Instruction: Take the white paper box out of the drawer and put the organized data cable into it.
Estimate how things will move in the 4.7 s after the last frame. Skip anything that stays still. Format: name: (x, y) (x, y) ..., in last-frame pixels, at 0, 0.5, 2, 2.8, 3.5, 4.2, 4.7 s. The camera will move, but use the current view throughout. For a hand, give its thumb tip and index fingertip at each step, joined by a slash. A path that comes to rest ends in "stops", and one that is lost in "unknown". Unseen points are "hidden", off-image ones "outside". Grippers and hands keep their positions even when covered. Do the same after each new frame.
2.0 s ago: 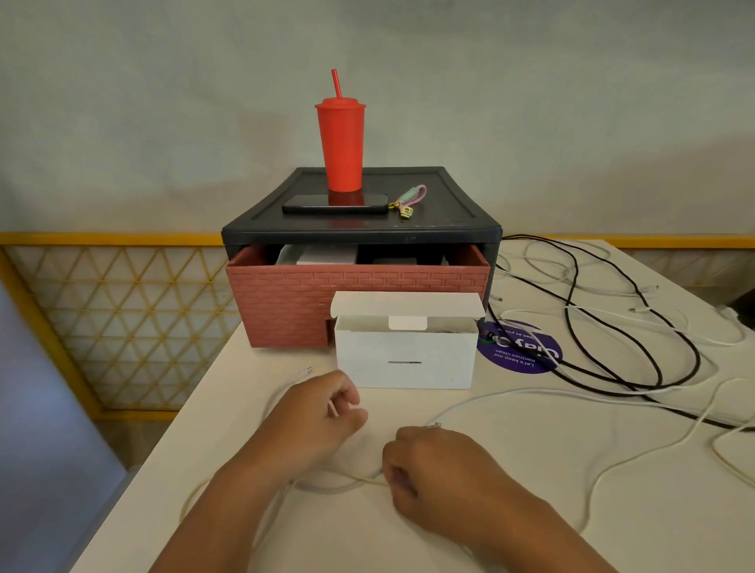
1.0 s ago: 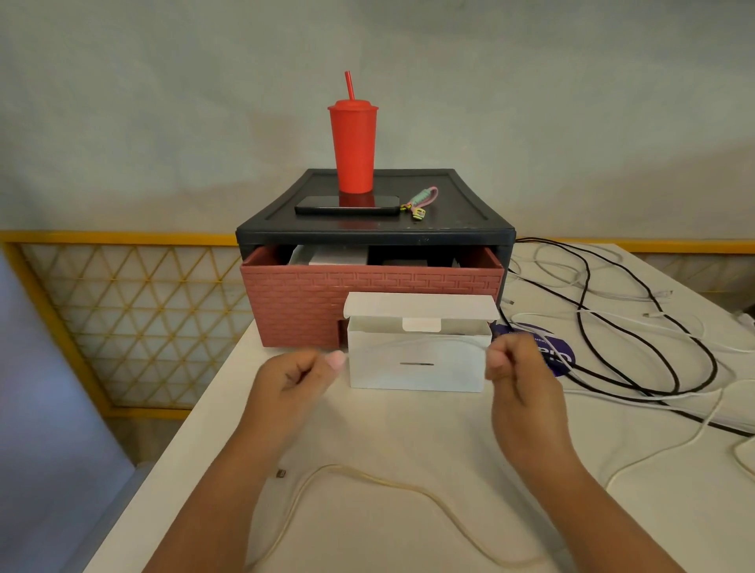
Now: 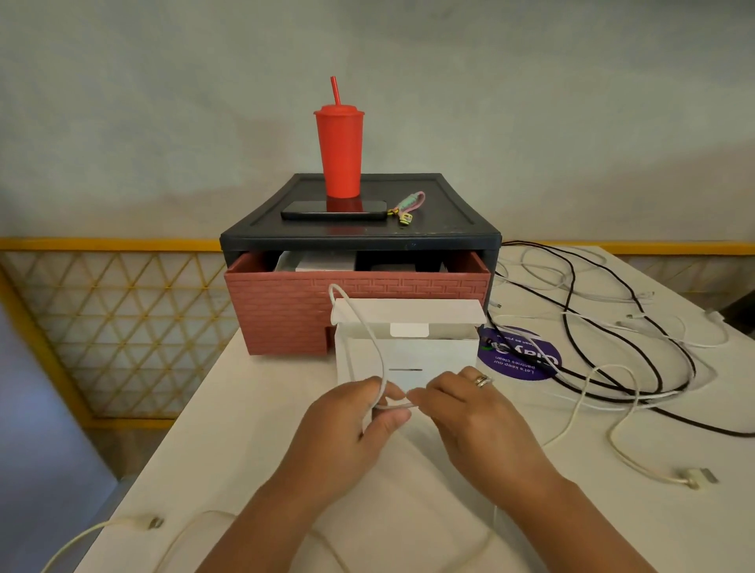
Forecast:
white data cable: (389, 399) (413, 371) (402, 384) (430, 348) (408, 331) (365, 401) (403, 409)
left hand: (410, 410)/(411, 406) (361, 374)/(359, 392) (352, 356)/(349, 372) (294, 344)/(332, 350) (322, 340)/(356, 342) (314, 344)/(336, 315) (407, 400)/(428, 375)
right hand: (451, 431)/(413, 401) (583, 401)/(565, 369) (566, 343)/(544, 323) (568, 351)/(546, 334) (527, 373)/(524, 302) (412, 438)/(403, 442) (402, 400)/(405, 402)

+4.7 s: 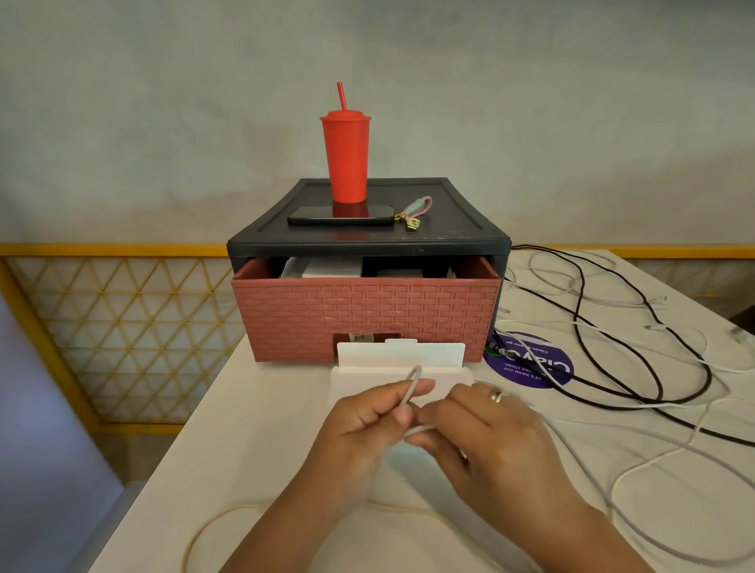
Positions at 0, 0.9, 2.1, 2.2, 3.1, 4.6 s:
white data cable: (413, 419) (426, 415) (458, 395) (456, 395) (447, 394) (401, 400)
left hand: (417, 410)/(439, 384) (409, 381)/(430, 410) (435, 442)/(445, 420) (432, 439)/(436, 417) (417, 382)/(443, 385) (410, 389)/(397, 334)
right hand: (413, 411)/(415, 411) (446, 379)/(437, 412) (486, 361)/(471, 386) (487, 361)/(471, 385) (470, 362)/(460, 386) (427, 454)/(436, 474)

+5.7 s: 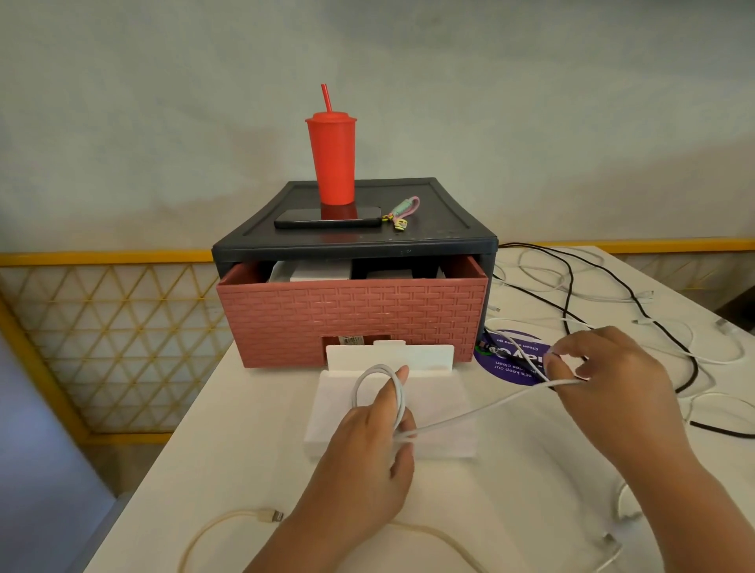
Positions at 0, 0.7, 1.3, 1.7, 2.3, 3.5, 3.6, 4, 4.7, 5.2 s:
white data cable: (395, 413) (410, 416) (373, 400) (340, 378) (340, 378) (406, 402) (408, 400) (371, 397) (350, 392) (306, 372)
left hand: (419, 435)/(421, 368) (423, 425)/(414, 437) (362, 391)/(349, 403) (319, 368)/(334, 337) (314, 355)/(338, 325) (431, 419)/(412, 445) (416, 408)/(414, 423) (345, 358)/(371, 395) (315, 357)/(337, 377) (269, 367)/(305, 340)
right hand: (551, 356)/(547, 356) (531, 379)/(544, 353) (527, 351)/(536, 374) (479, 404)/(493, 429) (422, 506)/(421, 505) (504, 413)/(471, 383) (508, 402)/(476, 366) (506, 383)/(482, 357) (501, 366)/(468, 351) (470, 383)/(459, 382)

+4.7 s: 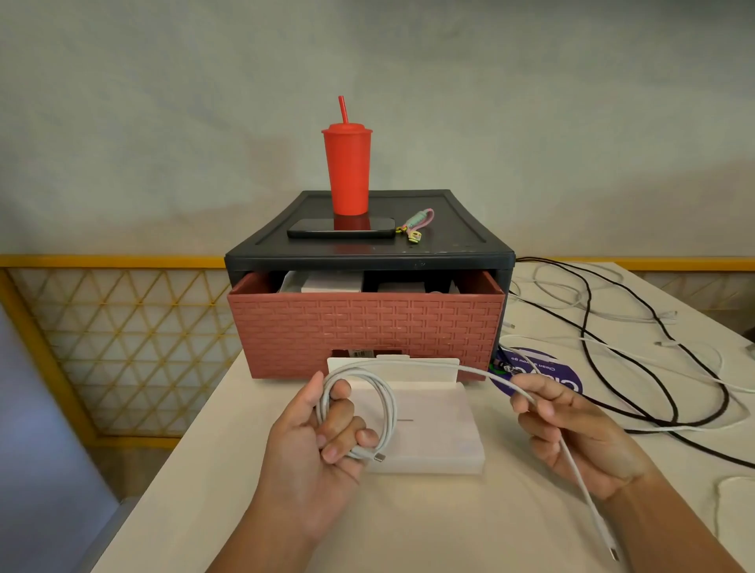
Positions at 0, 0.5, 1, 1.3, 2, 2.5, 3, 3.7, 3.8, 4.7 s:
white data cable: (360, 411) (315, 388) (299, 379) (291, 378) (373, 395) (428, 432) (426, 436) (421, 448) (418, 447) (388, 420)
left hand: (324, 373)/(346, 395) (278, 383)/(315, 355) (265, 371)/(313, 347) (269, 371)/(314, 346) (389, 409)/(404, 366) (436, 452)/(462, 423) (419, 429)/(418, 453) (389, 390)/(413, 441) (401, 386)/(411, 436) (344, 374)/(375, 400)
right hand: (518, 390)/(484, 372) (485, 405)/(474, 405) (421, 490)/(397, 490) (443, 469)/(417, 472) (420, 550)/(378, 531) (466, 511)/(413, 479) (509, 470)/(457, 437) (453, 451)/(427, 392) (445, 426)/(423, 380) (440, 435)/(426, 415)

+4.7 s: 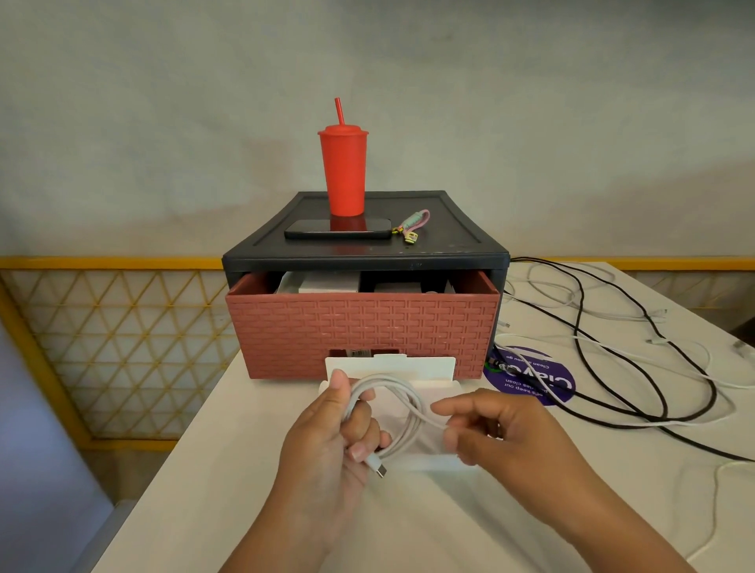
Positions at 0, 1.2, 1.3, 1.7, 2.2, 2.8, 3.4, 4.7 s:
white data cable: (387, 417) (387, 421) (410, 429) (404, 429) (401, 431) (512, 413) (529, 431) hidden
left hand: (344, 372)/(374, 397) (364, 372)/(367, 418) (393, 384)/(378, 432) (390, 397)/(411, 397) (391, 377)/(386, 432) (378, 405)/(381, 400) (358, 410)/(332, 373) (373, 432)/(336, 348)
right hand: (438, 430)/(424, 412) (454, 404)/(448, 410) (449, 395)/(445, 389) (415, 432)/(408, 425) (408, 437)/(391, 448) (527, 403)/(520, 408) (564, 421)/(552, 427) (479, 424)/(469, 361)

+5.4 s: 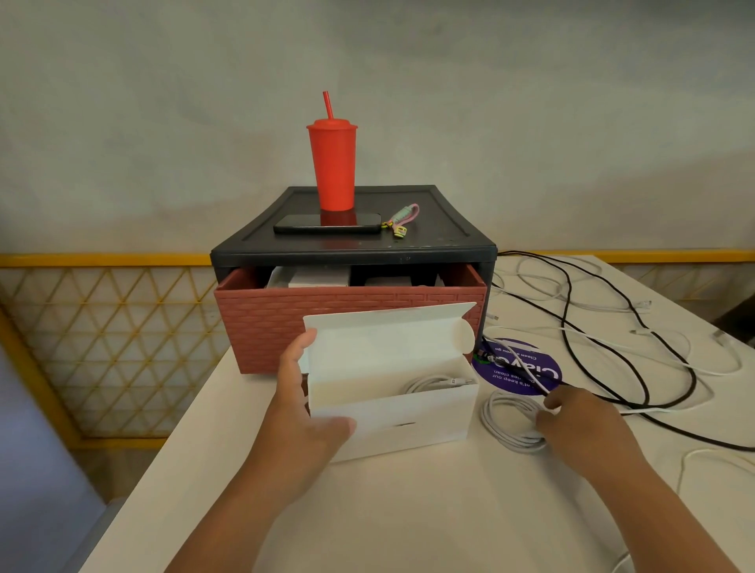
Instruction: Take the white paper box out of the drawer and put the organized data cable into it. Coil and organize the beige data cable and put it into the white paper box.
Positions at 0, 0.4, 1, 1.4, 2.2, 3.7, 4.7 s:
white data cable: (514, 422) (509, 412) (480, 359) (426, 416) (409, 422) hidden hidden
white paper box: (392, 385) (389, 384) (442, 417) (455, 428) (443, 418) (409, 366) (409, 366)
beige data cable: (681, 476) (681, 476) (681, 476) (681, 476) (681, 476) (681, 476) (407, 439)
left hand: (355, 420)/(329, 333) (357, 418)/(321, 329) (395, 446)/(368, 341) (413, 465)/(394, 348) (402, 453)/(384, 344) (348, 408)/(354, 380) (360, 464)/(386, 450)
right hand: (544, 416)/(543, 415) (548, 400)/(539, 405) (502, 354)/(512, 361) (454, 413)/(455, 418) (436, 439)/(426, 424) (433, 391)/(438, 388) (450, 436)/(437, 424)

